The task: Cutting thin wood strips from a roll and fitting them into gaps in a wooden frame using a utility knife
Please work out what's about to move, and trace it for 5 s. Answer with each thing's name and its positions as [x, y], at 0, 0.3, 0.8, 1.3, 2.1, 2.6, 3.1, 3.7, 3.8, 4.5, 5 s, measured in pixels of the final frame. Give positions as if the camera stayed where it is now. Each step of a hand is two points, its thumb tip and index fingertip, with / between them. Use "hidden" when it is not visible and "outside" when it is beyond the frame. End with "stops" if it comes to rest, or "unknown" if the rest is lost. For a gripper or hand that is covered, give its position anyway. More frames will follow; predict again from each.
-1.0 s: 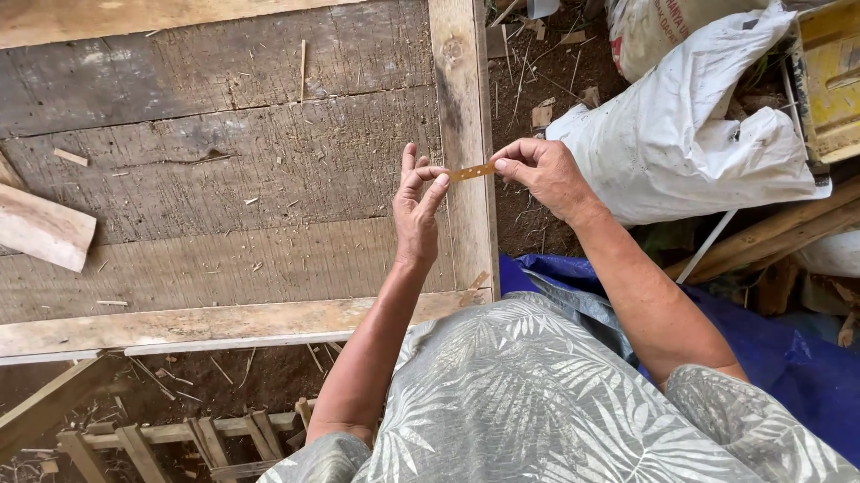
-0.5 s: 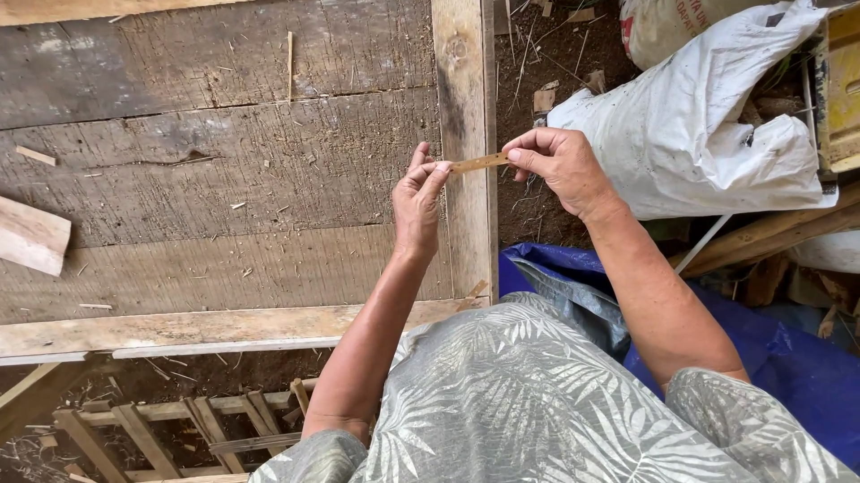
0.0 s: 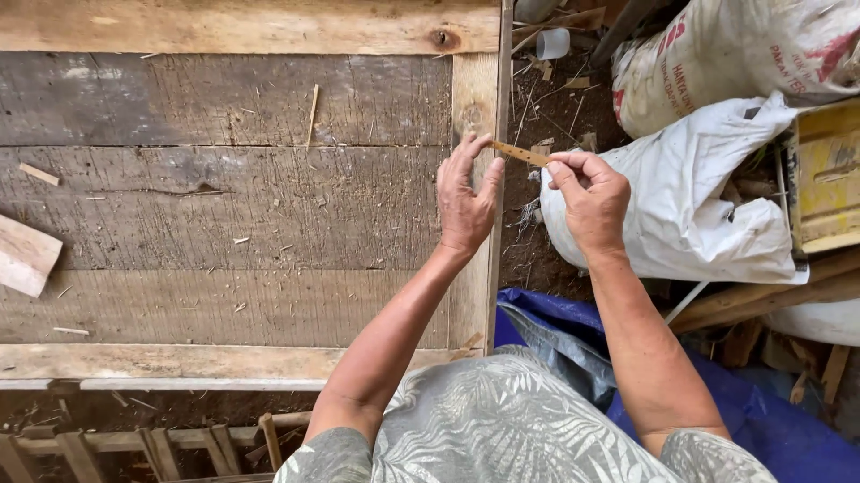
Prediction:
thin brown wood strip: [521, 154] [530, 113] [508, 9] outside outside [474, 56] [472, 51] [471, 54] hidden hidden hidden
left hand: [497, 162]/[490, 136] [511, 141]/[465, 95] [464, 115]/[445, 119] [429, 50]/[419, 20] [454, 49]/[435, 19] [459, 48]/[436, 17] [471, 50]/[435, 17] [471, 54]/[434, 17] [468, 55]/[433, 16] [466, 72]/[435, 19] [463, 72]/[435, 20]
right hand: [552, 162]/[551, 154] [575, 106]/[575, 99] [523, 47]/[538, 15] [480, 44]/outside [518, 5]/outside [489, 32]/[492, 26] [484, 25]/[493, 24] [493, 12]/outside [469, 60]/[471, 27] [496, 65]/[480, 5] [485, 98]/[463, 46]

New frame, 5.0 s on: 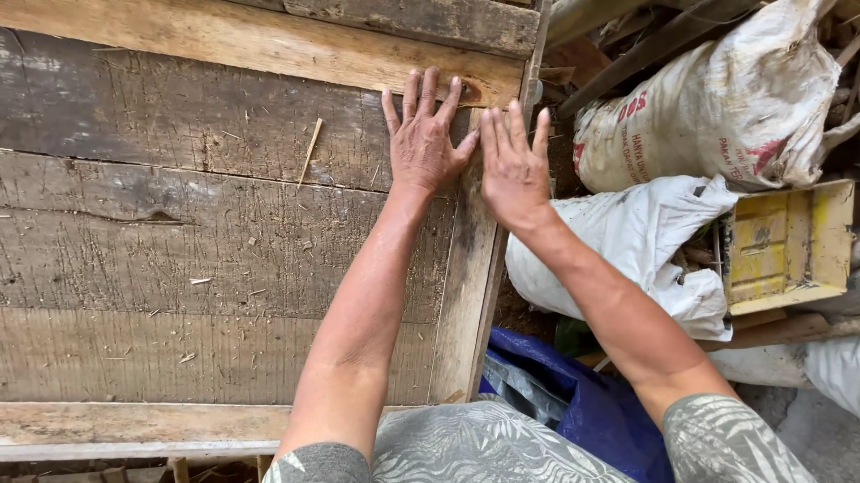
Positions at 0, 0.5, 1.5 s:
left hand: [479, 132]/[459, 77] [473, 129]/[461, 76] [384, 438]/[387, 414]
right hand: [500, 163]/[486, 109] [491, 186]/[474, 140] [458, 397]/[452, 387]

